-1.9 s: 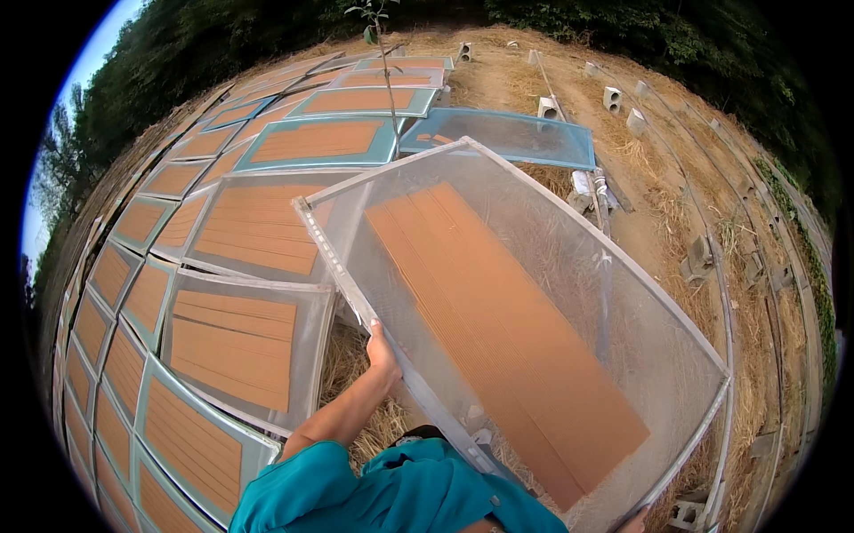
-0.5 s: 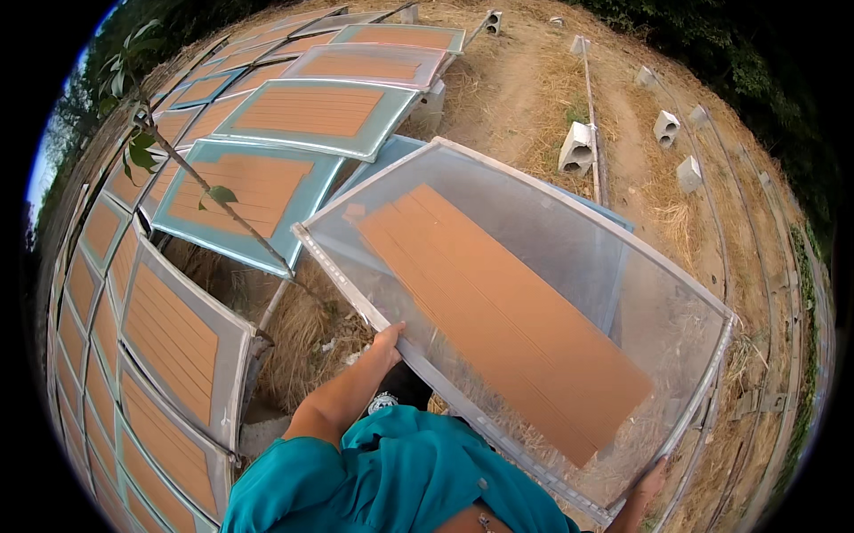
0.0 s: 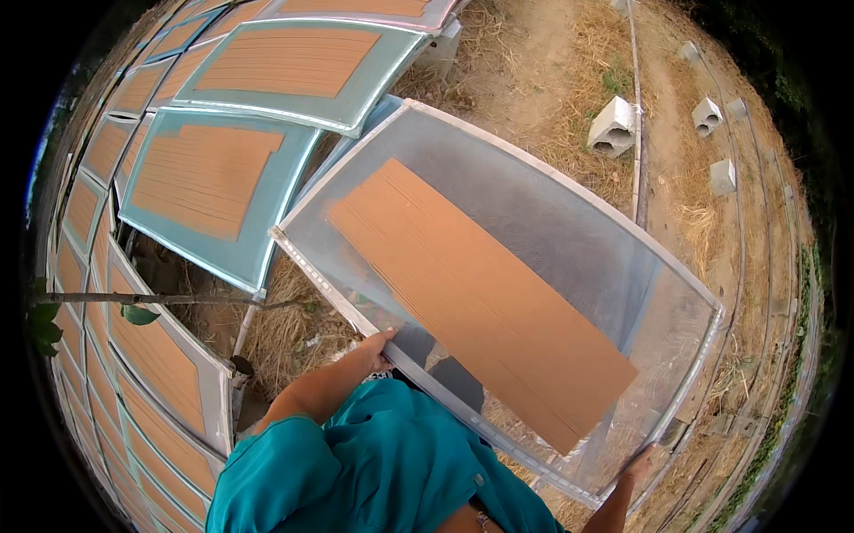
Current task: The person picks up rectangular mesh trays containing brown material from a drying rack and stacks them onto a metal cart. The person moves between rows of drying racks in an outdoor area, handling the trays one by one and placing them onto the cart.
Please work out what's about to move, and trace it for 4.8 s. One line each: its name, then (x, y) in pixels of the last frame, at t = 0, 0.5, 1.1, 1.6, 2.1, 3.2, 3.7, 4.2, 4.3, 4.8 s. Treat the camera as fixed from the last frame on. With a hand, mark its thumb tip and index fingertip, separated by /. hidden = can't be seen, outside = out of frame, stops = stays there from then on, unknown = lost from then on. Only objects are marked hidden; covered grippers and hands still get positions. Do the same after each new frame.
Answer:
white-framed mesh tray with brown sticks: (496, 282) (484, 249) (435, 220) (458, 216) (526, 191) (620, 290) outside outside outside outside
blue-framed mesh tray: (483, 253) (483, 253) (483, 253) (461, 217) (524, 184) (613, 278) outside outside outside outside
left hand: (395, 328)/(399, 336) (408, 326)/(406, 337) (405, 310)/(412, 318) (406, 332)/(412, 333) (452, 343)/(456, 334) (459, 382)/(461, 379) (405, 492)/(404, 492) outside outside outside
right hand: (652, 443)/(640, 456) (639, 362)/(643, 369) (526, 150)/(536, 153) (544, 132)/(558, 149) (690, 146)/(693, 167) (750, 429)/(748, 435) outside unknown

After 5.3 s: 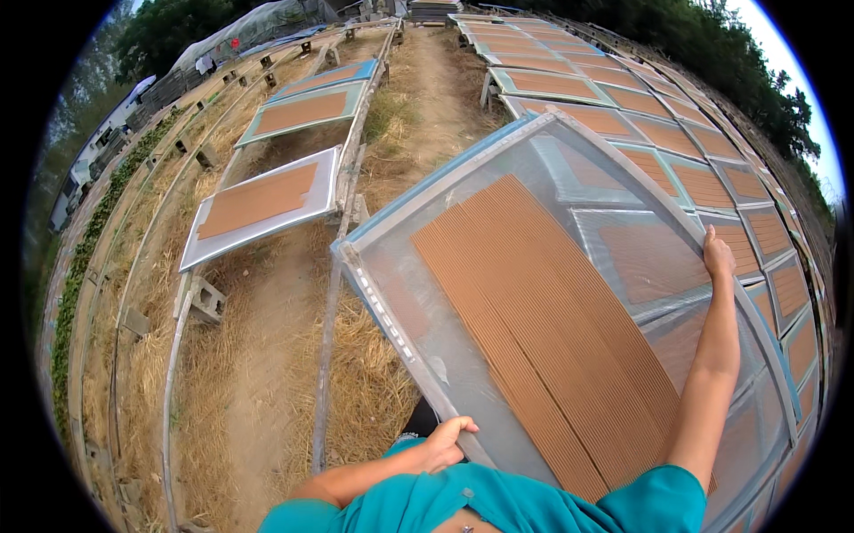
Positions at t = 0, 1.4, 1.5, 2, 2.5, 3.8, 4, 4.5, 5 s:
white-framed mesh tray with brown sticks: (580, 320) (459, 64) (453, 58) (444, 39) (434, 32) (438, 16) (434, 14) (429, 13) (430, 7)
blue-framed mesh tray: (576, 317) (454, 64) (449, 59) (442, 39) (432, 32) (436, 16) (433, 14) (428, 13) (430, 7)
left hand: (476, 426)/(480, 424) (452, 88)/(452, 90) (448, 80)/(448, 82) (439, 57)/(439, 60) (429, 42)/(430, 44) (425, 23)/(426, 25) (424, 21)/(425, 22) (420, 15)/(422, 16) (419, 9)/(421, 11)
right hand: (712, 225)/(714, 247) (521, 31)/(529, 38) (515, 28)/(522, 34) (485, 13)/(491, 18) (477, 8)/(483, 13) (466, 2)/(471, 6) (461, 1)/(465, 3) outside/(460, 1) outside

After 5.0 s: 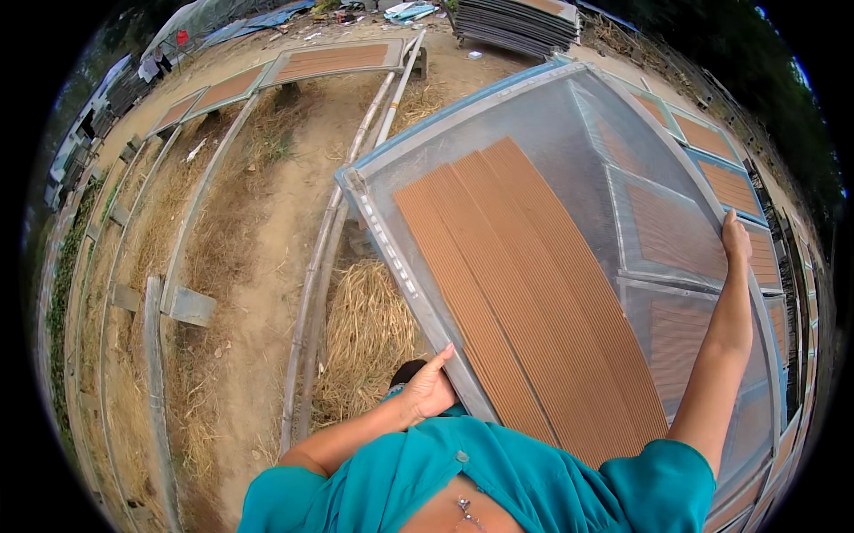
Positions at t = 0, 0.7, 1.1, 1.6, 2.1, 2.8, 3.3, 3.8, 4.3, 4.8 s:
white-framed mesh tray with brown sticks: (560, 266) (537, 95) (538, 49) (512, 13) (510, 1) outside stops
blue-framed mesh tray: (556, 263) (552, 175) (548, 135) (531, 79) (517, 61) (519, 40) (509, 37) (501, 46) (509, 45) (509, 45)
left hand: (453, 348)/(472, 347) (478, 116)/(477, 133) (486, 60)/(483, 75) (478, 22)/(477, 35) (481, 6)/(480, 15) outside/(488, 1) outside stops
right hand: (732, 211)/(732, 230) (649, 80)/(656, 98) (610, 33)/(617, 46) outside/(582, 9) outside outside outside outside stops

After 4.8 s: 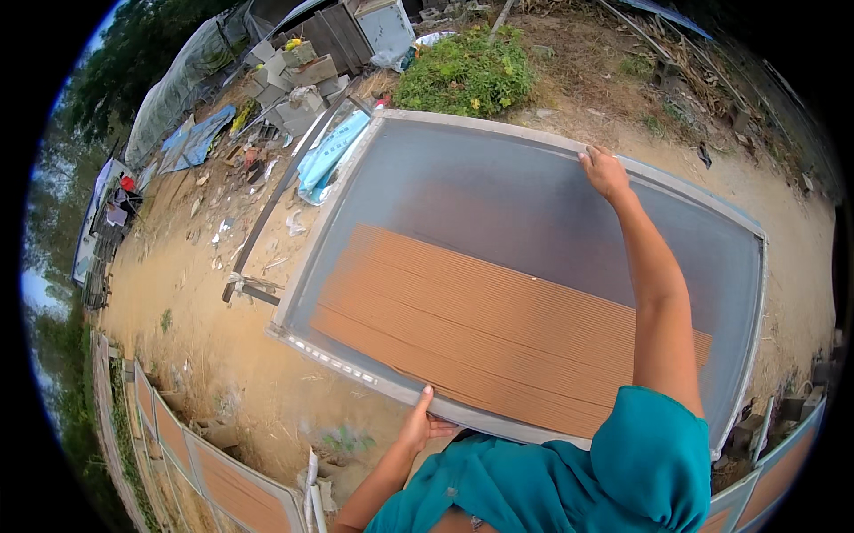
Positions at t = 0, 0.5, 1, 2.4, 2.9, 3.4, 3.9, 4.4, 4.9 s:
white-framed mesh tray with brown sticks: (514, 273) (582, 321) (632, 314) (667, 308) (672, 314) (533, 228) (533, 228) (533, 228) hidden
left hand: (426, 388)/(444, 401) (443, 398)/(456, 404) (425, 385)/(436, 386) (512, 359)/(502, 354) (497, 370)/(490, 364) (397, 456)/(399, 450) (376, 527)/(381, 529) (330, 486)/(337, 486) (260, 422)/(266, 424)
right hand: (583, 159)/(590, 151) (716, 410)/(725, 405) (740, 381)/(734, 392) (734, 335)/(727, 340) (737, 354)/(741, 356) (550, 492)/(556, 480) (387, 435)/(390, 429) (239, 412)/(241, 412) (260, 324)/(265, 322)

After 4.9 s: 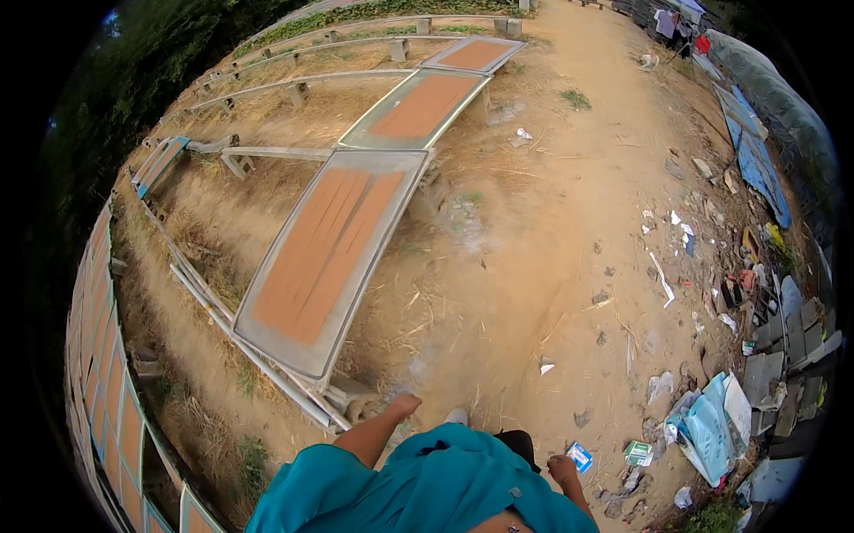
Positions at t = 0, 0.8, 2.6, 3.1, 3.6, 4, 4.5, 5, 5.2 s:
left hand: (421, 400)/(416, 407) (521, 272)/(513, 281) (579, 64)/(574, 66) (583, 51)/(580, 54) (592, 34)/(591, 36) (582, 34)/(581, 35) (587, 17)/(585, 19) (577, 17)/(577, 18) (580, 10)/(579, 12)
right hand: (550, 463)/(549, 467) (662, 277)/(666, 277) (645, 106)/(644, 108) (633, 66)/(632, 69) (631, 64)/(632, 64) (625, 33)/(624, 34) (623, 45)/(624, 47) (609, 19)/(608, 20) (608, 21)/(608, 23)

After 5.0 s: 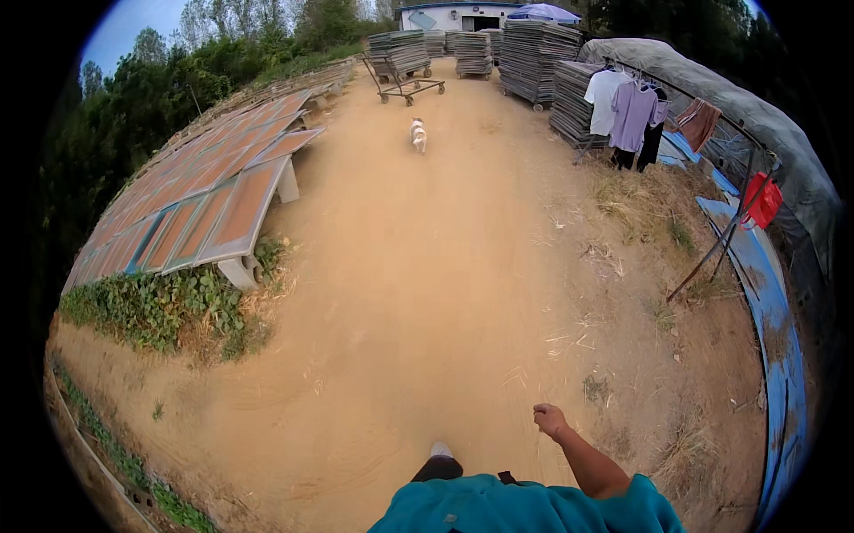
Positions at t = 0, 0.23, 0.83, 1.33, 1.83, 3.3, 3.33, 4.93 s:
left hand: (377, 530)/(380, 529) (379, 396)/(379, 393) (366, 303)/(365, 305) (396, 173)/(393, 175) (393, 163)/(392, 167) (435, 90)/(435, 91) (436, 88)/(436, 89) (438, 75)/(437, 75)
right hand: (538, 417)/(535, 410) (532, 428)/(532, 427) (491, 223)/(492, 224) (491, 204)/(493, 206) (475, 127)/(477, 128) (474, 91)/(474, 93) (474, 91)/(474, 93) (472, 68)/(472, 70)

